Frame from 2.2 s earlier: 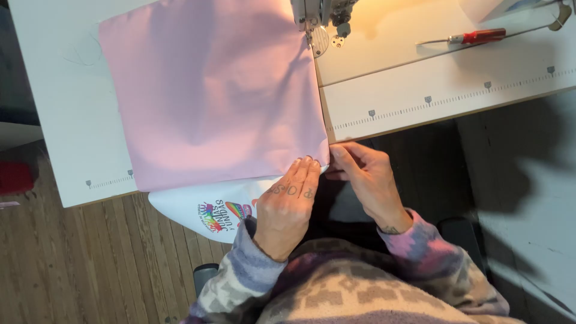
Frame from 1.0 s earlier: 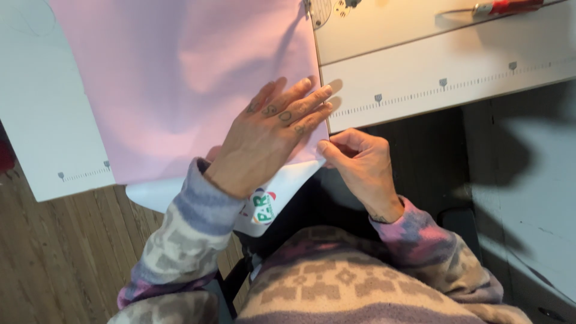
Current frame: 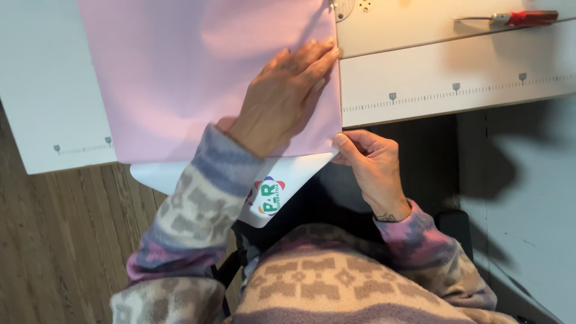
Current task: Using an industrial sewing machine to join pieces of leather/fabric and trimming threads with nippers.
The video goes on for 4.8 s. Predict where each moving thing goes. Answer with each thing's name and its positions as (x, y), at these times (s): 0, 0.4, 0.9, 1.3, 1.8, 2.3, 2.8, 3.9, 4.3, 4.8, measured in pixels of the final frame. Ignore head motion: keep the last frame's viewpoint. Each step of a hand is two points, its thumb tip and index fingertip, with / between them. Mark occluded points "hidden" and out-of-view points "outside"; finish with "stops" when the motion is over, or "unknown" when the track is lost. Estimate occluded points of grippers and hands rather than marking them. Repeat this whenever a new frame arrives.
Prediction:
pink fabric piece with white printed panel: (220, 81) (217, 87) (219, 96) (215, 92) (217, 87) (210, 83) (200, 71) (197, 60) (193, 59) (185, 51)
left hand: (323, 81)/(334, 49) (330, 74)/(337, 40) (330, 166)/(341, 137) (329, 96)/(330, 45) (327, 71)/(324, 22) (320, 53)/outside (315, 39)/outside (313, 29)/outside (310, 29)/outside (305, 31)/(301, 11)
right hand: (340, 139)/(332, 138) (339, 144)/(333, 144) (339, 146)/(331, 141) (342, 151)/(337, 148) (345, 148)/(347, 141) (344, 129)/(347, 131) (321, 141)/(331, 106) (321, 128)/(324, 99) (321, 123)/(322, 95) (317, 113)/(321, 83)

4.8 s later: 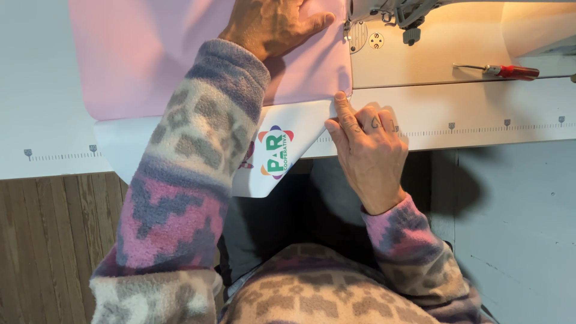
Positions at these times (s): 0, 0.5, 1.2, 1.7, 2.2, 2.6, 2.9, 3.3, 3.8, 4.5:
pink fabric piece with white printed panel: (203, 40) (201, 38) (215, 37) (201, 31) (203, 10) (209, 2) (197, 14) (196, 18) outside (170, 6)
left hand: (323, 43)/(321, 23) (328, 29)/(327, 20) (335, 91)/(339, 55) (328, 79)/(331, 44) (315, 52)/(335, 28) (318, 49)/(337, 23) (320, 62)/(332, 25) (323, 61)/(330, 24) (316, 70)/(321, 32) (317, 60)/(324, 23)
right hand: (328, 123)/(338, 93) (319, 130)/(326, 99) (335, 116)/(333, 90) (328, 142)/(329, 126) (329, 153)/(334, 128) (330, 152)/(337, 128) (332, 152)/(333, 133) (332, 149)/(331, 132) (327, 149)/(320, 136) (321, 150)/(323, 131)

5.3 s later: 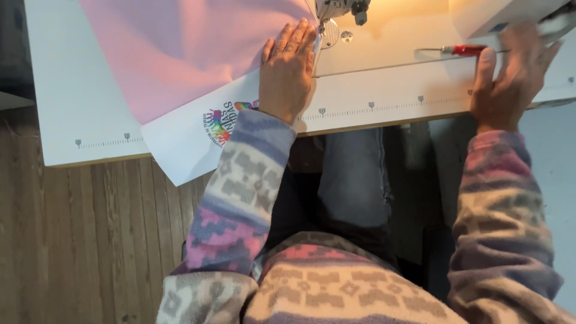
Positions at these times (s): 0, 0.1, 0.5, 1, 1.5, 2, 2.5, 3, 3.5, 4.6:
pink fabric piece with white printed panel: (203, 45) (195, 43) (199, 54) (206, 50) (217, 35) (212, 37) (211, 36) outside (203, 36) (126, 97)
left hand: (313, 54)/(314, 29) (311, 51)/(312, 26) (312, 55)/(313, 28) (309, 53)/(312, 27) (307, 44)/(316, 21) (307, 52)/(316, 27) (306, 50)/(312, 25) (305, 60)/(308, 26) (311, 89)/(308, 59) (215, 129)/(204, 107)
right hand: (481, 56)/(516, 23) (499, 51)/(496, 35) (508, 54)/(497, 39) (507, 54)/(497, 39) (509, 53)/(499, 37) (505, 47)/(508, 25) (491, 48)/(522, 12) (472, 58)/(517, 22) (491, 69)/(523, 50) (222, 99)/(225, 105)

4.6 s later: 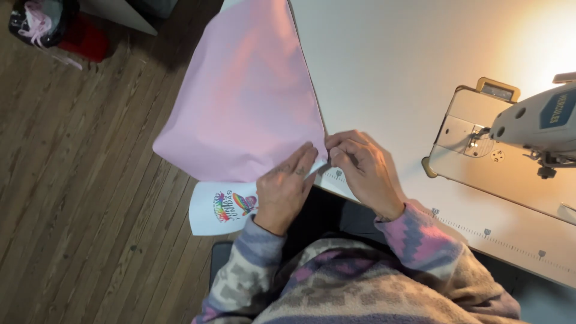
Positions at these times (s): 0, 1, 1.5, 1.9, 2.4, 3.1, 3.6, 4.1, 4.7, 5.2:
pink fabric piece with white printed panel: (248, 108) (170, 163) (238, 214) (264, 229) (270, 281) (284, 312) (305, 310) (267, 275) (211, 285) (237, 150)
left hand: (311, 172)/(313, 149) (209, 216)/(202, 202) (274, 285)/(273, 270) (333, 292)/(339, 273) outside (200, 308)/(203, 293) (173, 311)/(178, 294) (134, 274)/(140, 269) outside (150, 223)/(145, 218)
right hand: (335, 153)/(333, 157) (283, 222)/(286, 216) (299, 265)/(303, 252) (370, 299)/(365, 306) (447, 282)/(468, 259) (358, 283)/(353, 274) (513, 251)/(515, 257) (498, 268)/(517, 249) (406, 232)/(391, 227) (502, 108)/(471, 87)

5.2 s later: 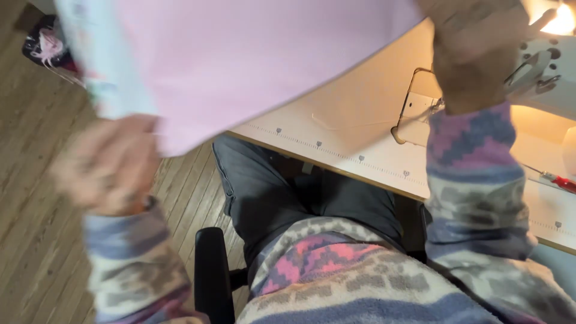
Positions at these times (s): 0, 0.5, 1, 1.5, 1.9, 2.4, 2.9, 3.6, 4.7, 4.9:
pink fabric piece with white printed panel: (248, 50) (298, 95) (295, 112) (320, 110) (316, 93) (319, 103) (325, 119) (331, 112) stops
blue thread nippers: hidden hidden hidden hidden outside outside (530, 151) (252, 51) stops
left hand: (166, 132)/(162, 126) (219, 93)/(212, 77) (231, 8)/(217, 21) (220, 7)/(224, 5) outside/(206, 5) outside/(211, 3) (206, 23)/(220, 19) (202, 22)/(215, 19) (203, 28)/(220, 30) (203, 28)/(220, 30)
right hand: (437, 16)/outside (395, 79)/(373, 68) (384, 127)/(361, 112) (474, 160)/(475, 141) outside outside (411, 119)/(406, 141) (259, 44)/(254, 67) (264, 39)/(258, 63) (260, 37)/(257, 60)

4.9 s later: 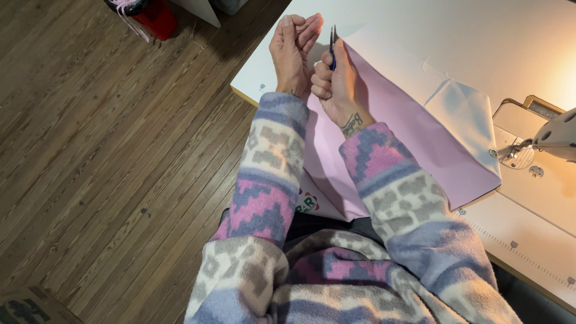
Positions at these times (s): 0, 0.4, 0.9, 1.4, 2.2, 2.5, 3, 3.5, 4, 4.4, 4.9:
pink fabric piece with white printed panel: (400, 131) (400, 131) (400, 131) (400, 131) (389, 134) (388, 130) (385, 139) stops
blue thread nippers: (333, 49) (331, 48) (295, 74) (306, 60) (538, 52) (495, 78) (468, 92) (468, 84) (465, 86) (464, 87) (469, 86)
left hand: (286, 18)/(301, 23) (277, 21)/(293, 23) (119, 97)/(112, 100) (275, 56)/(285, 44) (458, 72)/(468, 56) (441, 66)/(441, 61) (442, 80)/(446, 69) (436, 65)/(432, 66) (445, 72)/(437, 74) (443, 70)/(431, 74) (439, 71)/(436, 71)
right hand: (342, 39)/(331, 62) (338, 40)/(332, 64) (296, 73)/(302, 93) (304, 63)/(310, 82) (496, 57)/(508, 77) (475, 83)/(483, 97) (455, 94)/(467, 103) (457, 85)/(466, 97) (451, 90)/(461, 101) (450, 89)/(460, 98) (456, 87)/(465, 99)

